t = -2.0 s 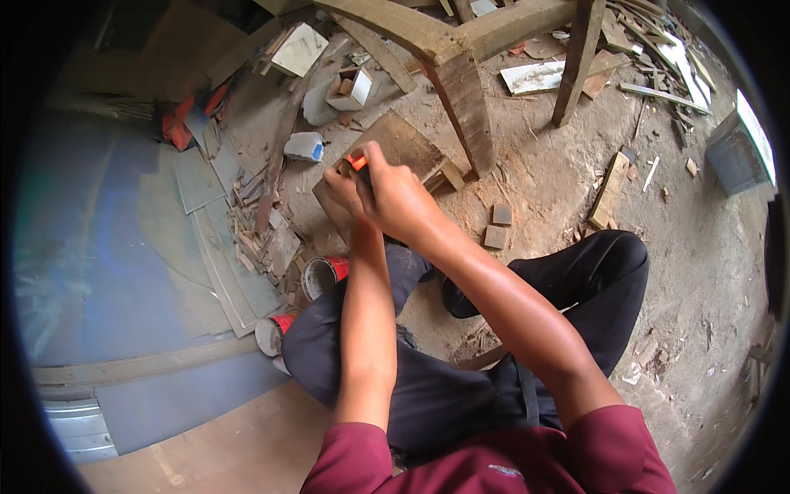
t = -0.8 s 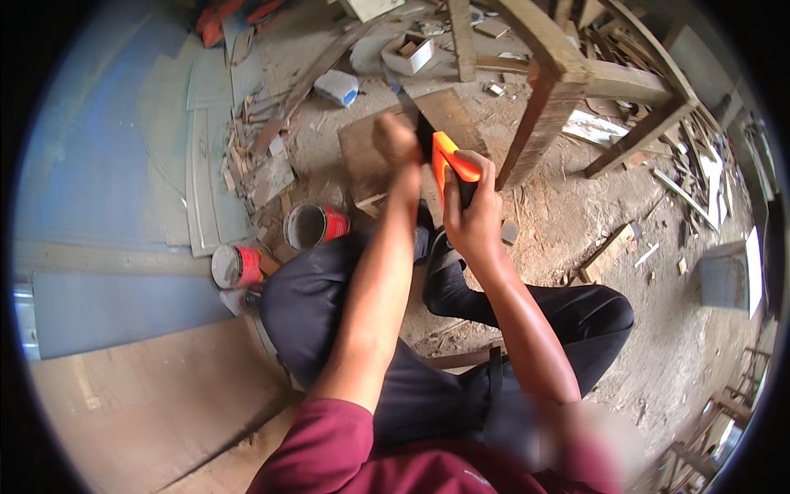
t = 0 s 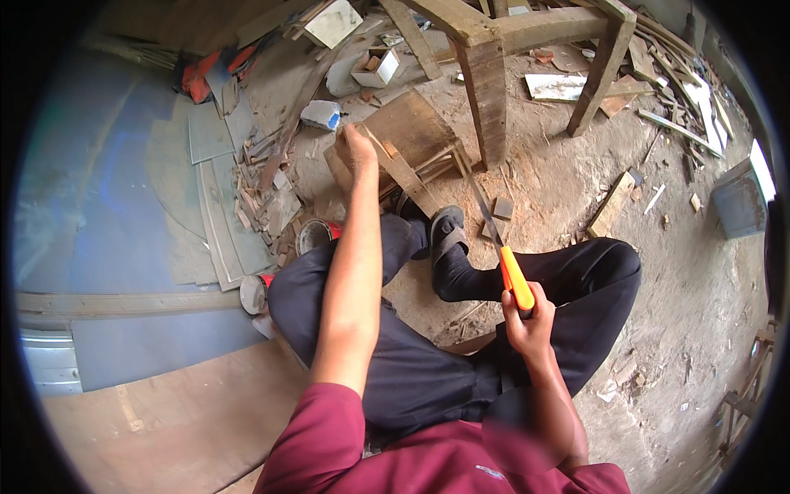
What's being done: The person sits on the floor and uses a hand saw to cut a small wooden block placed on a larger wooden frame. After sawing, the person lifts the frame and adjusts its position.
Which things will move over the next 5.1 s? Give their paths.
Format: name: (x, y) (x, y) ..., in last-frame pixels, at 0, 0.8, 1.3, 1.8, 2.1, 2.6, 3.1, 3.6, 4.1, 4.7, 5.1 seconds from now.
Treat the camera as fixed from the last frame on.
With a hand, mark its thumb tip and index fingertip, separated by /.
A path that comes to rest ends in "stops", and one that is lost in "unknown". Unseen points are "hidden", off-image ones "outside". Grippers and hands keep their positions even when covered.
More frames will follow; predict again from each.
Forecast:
hand saw with orange handle: (496, 237) (489, 247) (488, 246) (517, 287) (618, 238) (557, 227) (532, 218) (551, 209) (626, 222) (631, 256) (631, 256)
notched wooden plank: (405, 175) (408, 179) (407, 181) (388, 200) (390, 205) (385, 210) (360, 217) (396, 220) (474, 156) (552, 202) (537, 175)
small wooden offcut: (390, 148) (389, 131) (402, 114) stops
left hand: (346, 123)/(355, 130) (398, 133)/(380, 136) (366, 120)/(346, 108) (351, 171)/(344, 148) (361, 172)/(342, 144) (345, 167)/(355, 167) (336, 181)/(380, 164) (301, 142)/(369, 128) (430, 28)/(468, 53) (629, 141)/(617, 163) outside/(553, 55)
right hand: (506, 295)/(515, 290) (503, 298)/(512, 294) (501, 298)/(512, 292) (552, 375)/(556, 345) (580, 386)/(579, 345) (538, 221)/(541, 229) (484, 241)/(502, 227) (514, 224)/(531, 214) (596, 212)/(608, 204) (521, 221)/(554, 175) (497, 225)/(567, 192)

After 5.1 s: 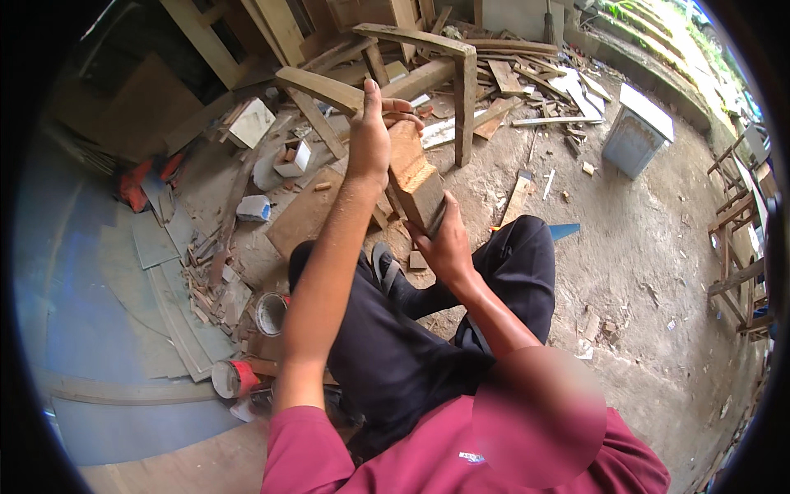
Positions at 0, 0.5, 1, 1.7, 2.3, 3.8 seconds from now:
notched wooden plank: (415, 179) (432, 184) (472, 154) (436, 152) (436, 163) (405, 147)
left hand: (363, 83)/(401, 104) (345, 143)/(351, 157) (307, 158)/(318, 168) (387, 196)/(372, 171) (382, 193)/(375, 178) (347, 182)/(353, 183)
right hand: (405, 229)/(446, 188) (449, 123)/(439, 140) (461, 109)/(449, 124) (444, 117)/(437, 132) (451, 127)/(432, 137) (427, 112)/(439, 125)

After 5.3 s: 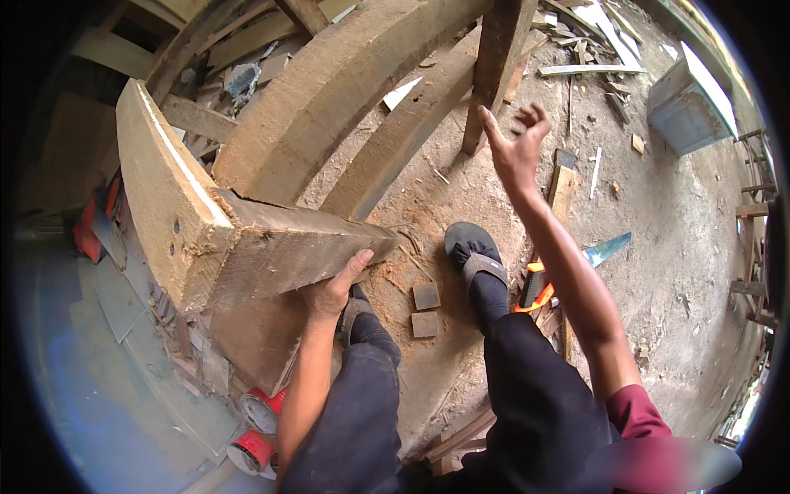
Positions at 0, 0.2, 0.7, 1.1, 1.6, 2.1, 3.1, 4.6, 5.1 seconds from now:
notched wooden plank: (395, 146) (400, 135) (404, 136) (404, 138) (406, 139) (409, 137) (416, 146) (412, 155) (418, 147)
large wooden chair frame: (321, 111) (326, 102) (329, 102) (335, 97) (338, 96) (339, 95) (345, 99) (334, 106) (333, 105)
left hand: (366, 253)/(341, 229) (364, 250)/(336, 223) (361, 258)/(338, 232) (363, 256)/(343, 228) (365, 257)/(348, 232) (365, 256)/(350, 229) (315, 248)/(314, 229) (312, 259)/(320, 233) (331, 249)/(341, 228)
right hand: (475, 113)/(515, 105) (470, 94)/(515, 46) (478, 97)/(493, 52) (479, 95)/(488, 61) (486, 97)/(484, 69) (485, 97)/(486, 68) (509, 48)/(491, 46) (517, 96)/(514, 110) (366, 208)/(373, 202)

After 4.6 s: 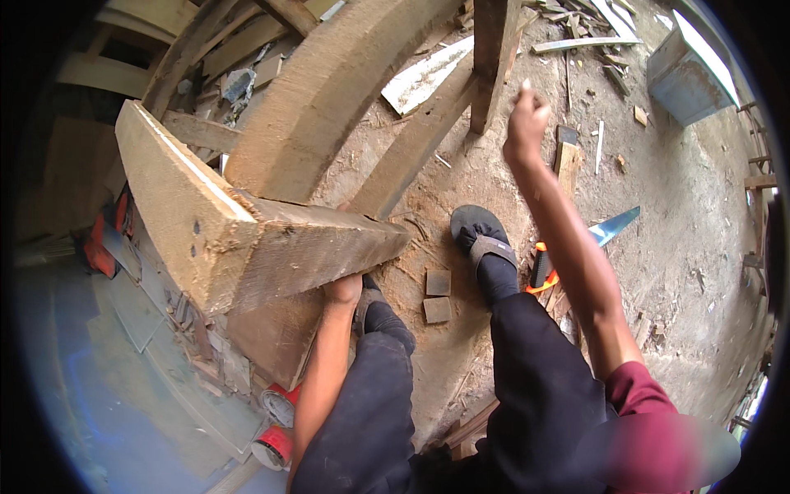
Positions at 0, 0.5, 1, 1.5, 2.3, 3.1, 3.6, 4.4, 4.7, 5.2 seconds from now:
notched wooden plank: (413, 146) (418, 138) (418, 145) (418, 145) (285, 83) (238, 73) (247, 69) (252, 70) stops
large wooden chair frame: (327, 105) (316, 106) (318, 108) (320, 107) (241, 58) (195, 44) (208, 44) (211, 45) (204, 51) (211, 53)
left hand: (322, 255)/(328, 229) (339, 244)/(349, 223) (337, 248)/(349, 224) (393, 244)/(366, 220) (185, 152)/(188, 142) (166, 160)/(181, 149) (166, 160)/(183, 149) (156, 174)/(178, 161) (150, 169)/(177, 163) (172, 185)/(184, 160)
right hand: (513, 79)/(512, 93) (369, 202)/(378, 195) (372, 205)/(390, 197) (381, 200)/(398, 194) (388, 42)/(404, 8) (312, 4)/outside (324, 3)/outside outside outside outside

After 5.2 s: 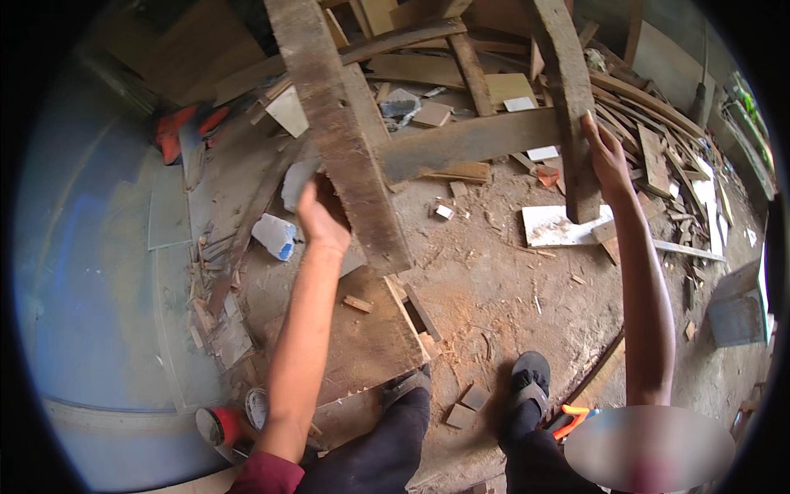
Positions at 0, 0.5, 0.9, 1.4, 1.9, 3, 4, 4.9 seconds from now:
notched wooden plank: (467, 142) (471, 146) (471, 143) (469, 140) (462, 136) (479, 149) (475, 154) (481, 161)
left hand: (319, 171)/(342, 155) (302, 196)/(330, 181) (315, 173)/(348, 166) (295, 183)/(335, 164) (287, 175)/(318, 159) (364, 184)/(357, 180) (375, 205)/(358, 193) (376, 216)/(370, 208)
right hand: (589, 119)/(577, 127) (589, 124)/(578, 126) (591, 119)/(579, 125) (625, 116)/(594, 114) (596, 117)/(587, 113) (573, 154)/(606, 134) (490, 174)/(495, 178) (521, 146)/(506, 147)

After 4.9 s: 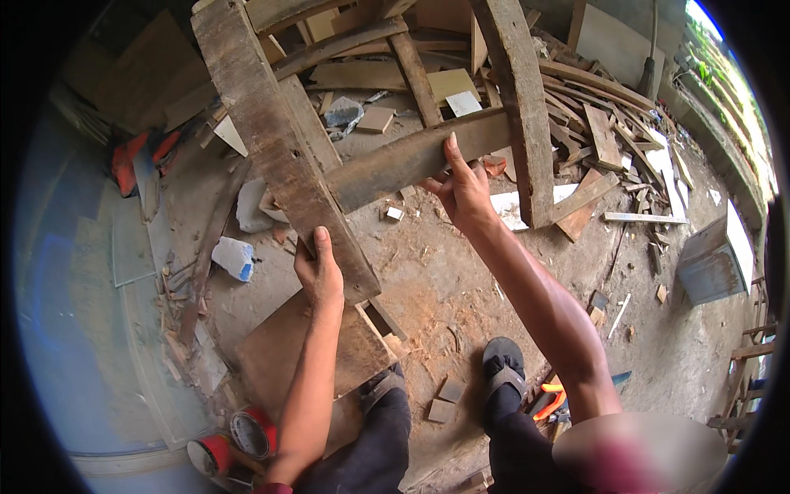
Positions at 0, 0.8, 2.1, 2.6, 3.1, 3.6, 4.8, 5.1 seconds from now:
notched wooden plank: (417, 159) (421, 160) (423, 177) (446, 193) (500, 256) (498, 278) stops
large wooden chair frame: (383, 99) (386, 104) (384, 110) (395, 108) (452, 159) (469, 227) (464, 242) (466, 243)
left hand: (320, 228)/(315, 220) (319, 200)/(306, 189) (331, 219)/(304, 209) (374, 245)/(334, 227) (465, 330)/(444, 315) (463, 350)/(454, 335) (457, 357)/(446, 329) (454, 358)/(442, 326)
right hand: (454, 139)/(443, 142) (457, 143)/(441, 147) (508, 169)/(475, 162) (509, 167)/(493, 171) (529, 221)/(524, 220) (551, 254)/(537, 258) (612, 202)/(582, 191) (610, 205)/(583, 193)

